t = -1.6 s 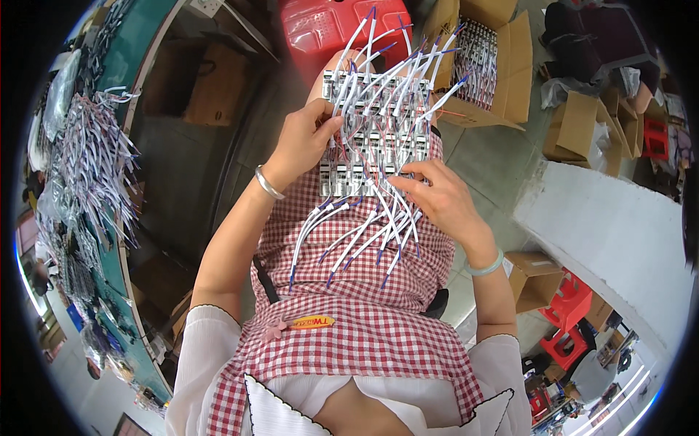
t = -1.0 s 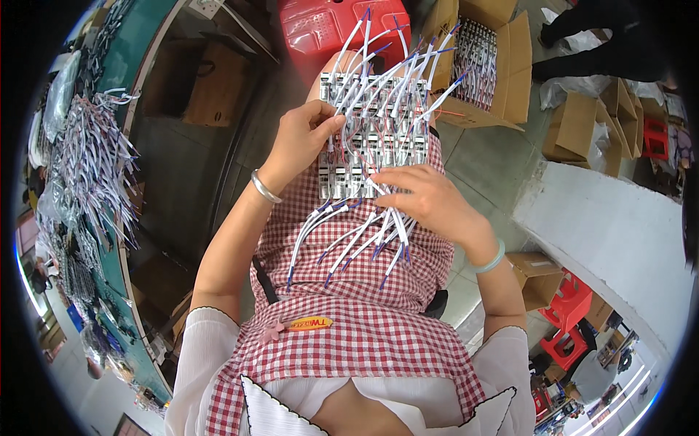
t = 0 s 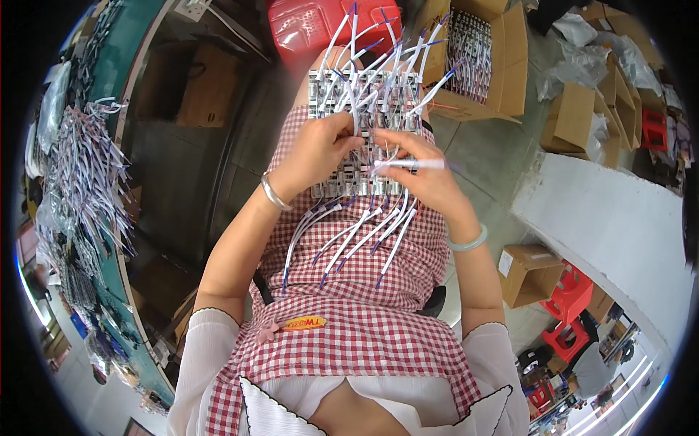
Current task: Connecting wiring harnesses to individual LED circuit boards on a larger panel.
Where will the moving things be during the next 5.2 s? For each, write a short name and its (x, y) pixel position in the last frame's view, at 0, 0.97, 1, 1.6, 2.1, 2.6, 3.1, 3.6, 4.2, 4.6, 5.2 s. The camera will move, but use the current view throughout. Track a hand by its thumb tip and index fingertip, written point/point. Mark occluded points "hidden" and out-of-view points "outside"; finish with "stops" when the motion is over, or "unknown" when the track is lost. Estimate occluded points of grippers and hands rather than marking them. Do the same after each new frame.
left hand: (359, 143)/(350, 140) (357, 126)/(346, 135) (357, 126)/(346, 135) (355, 126)/(345, 134) (354, 126)/(344, 134) (355, 127)/(346, 133) (357, 127)/(347, 134) (358, 127)/(350, 134) (355, 129)/(347, 137) (353, 130)/(341, 139) (354, 123)/(345, 131)
right hand: (381, 171)/(380, 133) (395, 128)/(392, 122) (396, 128)/(392, 122) (457, 144)/(456, 134) (426, 199)/(424, 194) (427, 139)/(425, 133) (413, 111)/(419, 98) (455, 151)/(459, 137) (436, 180)/(433, 179) (416, 129)/(416, 122) (428, 129)/(437, 119)

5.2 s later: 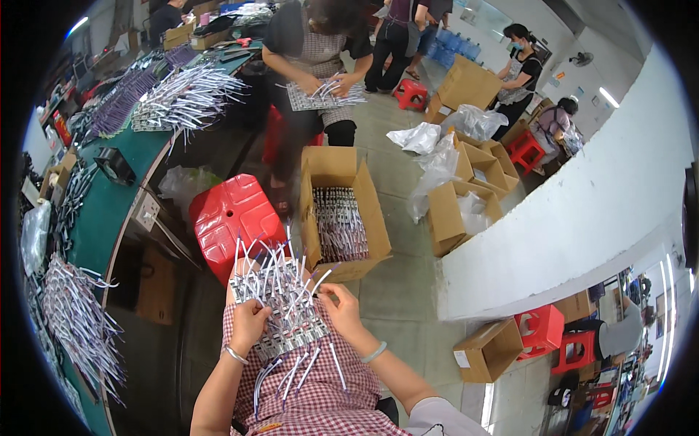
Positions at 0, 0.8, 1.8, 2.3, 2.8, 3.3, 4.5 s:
left hand: (270, 310)/(266, 316) (247, 337)/(245, 326) (266, 359)/(266, 355) (263, 352)/(258, 351) stops
right hand: (320, 297)/(323, 288) (326, 320)/(322, 312) (322, 353)/(309, 348) (317, 332)/(314, 328) (310, 320)/(311, 310) (312, 358)/(306, 353) (296, 337)/(296, 326)

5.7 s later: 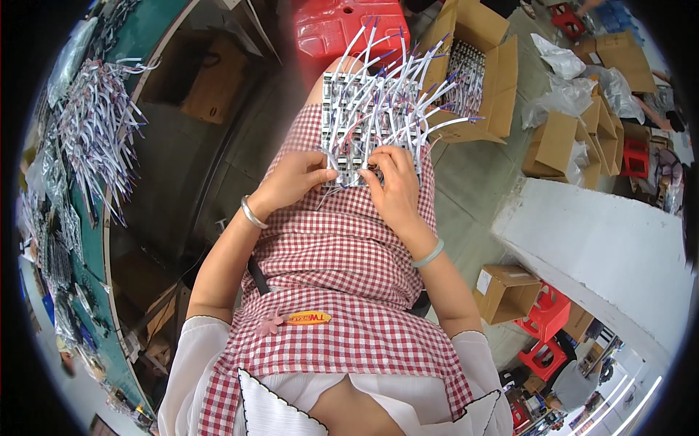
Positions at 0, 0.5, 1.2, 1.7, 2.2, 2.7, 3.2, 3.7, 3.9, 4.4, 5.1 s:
LED circuit board panel with white wires: (370, 131) (371, 130) (372, 135) (373, 134) (371, 129) (361, 129) (345, 114) (363, 119) (357, 122) (357, 141) (374, 142)
left hand: (336, 174)/(324, 180) (345, 161)/(333, 166) (333, 230)/(343, 218) (318, 168)/(316, 146) (326, 150)/(324, 130) (334, 170)/(338, 152) (343, 155)/(342, 149) (344, 178)/(363, 165) (338, 188)/(366, 173) (322, 208)/(349, 197) (333, 179)/(346, 182)
right hand: (364, 172)/(372, 163) (363, 171)/(370, 163) (370, 213)/(372, 205) (421, 169)/(422, 157) (418, 167)/(421, 158) (412, 176)/(418, 162) (359, 170)/(364, 146) (361, 187)/(355, 181) (368, 197)/(363, 185) (364, 225)/(358, 221) (430, 182)/(427, 166)

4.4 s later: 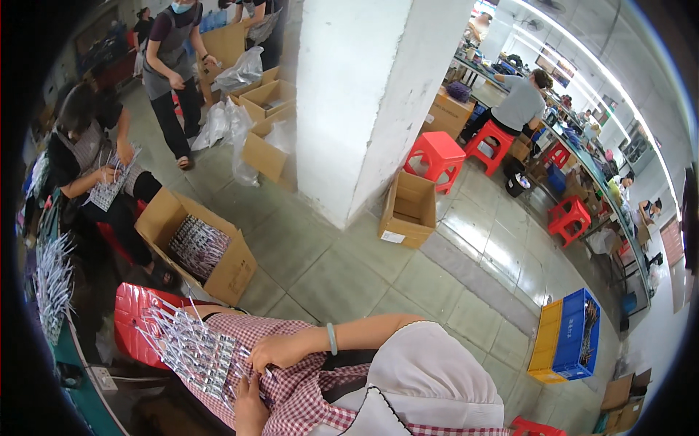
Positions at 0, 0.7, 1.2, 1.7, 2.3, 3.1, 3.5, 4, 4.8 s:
LED circuit board panel with white wires: (206, 359) (191, 356) (203, 350) stops
left hand: (254, 394)/(249, 374) (209, 386)/(214, 380) (215, 345)/(209, 339) (218, 347)/(212, 348) (219, 351)/(211, 343) (242, 368)/(235, 354) (246, 374)/(244, 364) (261, 379)/(257, 375) (250, 382)/(247, 380)
right hand: (271, 370)/(268, 373) (240, 316)/(229, 316) (223, 329)/(216, 327) (256, 340)/(244, 344) (252, 344)/(238, 344) (249, 339)/(232, 340) (242, 344)/(228, 349) (244, 358)/(229, 360) (239, 352)/(222, 360)

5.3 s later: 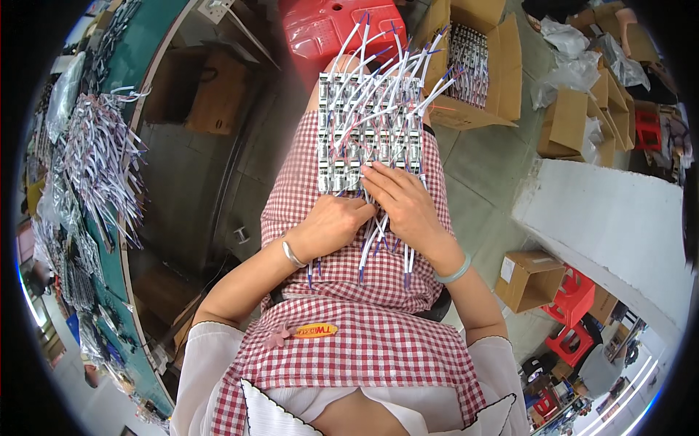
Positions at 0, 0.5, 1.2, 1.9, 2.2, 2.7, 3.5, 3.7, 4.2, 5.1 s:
LED circuit board panel with white wires: (370, 133) (370, 133) (368, 132) (372, 132) (373, 127) (371, 128) (369, 118) (374, 122) (367, 132) (369, 131)
left hand: (358, 220)/(362, 216) (335, 153)/(333, 142) (335, 200)/(338, 189) (338, 210)/(339, 202) (346, 153)/(343, 148) (409, 135)/(409, 122) (411, 154)/(410, 143) (405, 166)/(409, 154) (387, 174)/(402, 146) (386, 196)/(401, 170)
right hand: (383, 199)/(368, 179) (379, 209)/(367, 187) (369, 168)/(349, 158) (372, 211)/(357, 193) (432, 126)/(435, 107) (422, 161)/(418, 154) (422, 144)/(422, 137) (425, 157)/(422, 146) (414, 180)/(414, 154) (422, 119)/(420, 104)

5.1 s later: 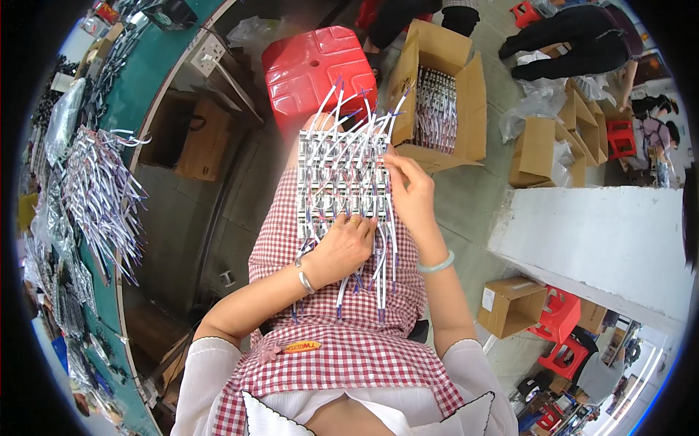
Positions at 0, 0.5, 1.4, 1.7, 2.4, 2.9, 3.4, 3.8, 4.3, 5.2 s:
left hand: (360, 242)/(372, 217) (339, 202)/(350, 189) (343, 222)/(348, 214) (343, 226)/(356, 209) (355, 182)/(350, 182) (337, 231)/(340, 213) (331, 168)/(328, 158) (327, 218)/(330, 207) (331, 234)/(327, 216) (316, 251)/(325, 241)
right hand: (390, 169)/(388, 156) (365, 183)/(361, 169) (386, 239)/(384, 230) (370, 216)/(364, 206) (371, 218)/(366, 209) (361, 210)/(342, 197) (358, 218)/(342, 206) (361, 213)/(342, 201) (339, 222)/(328, 204) (338, 227)/(323, 212)

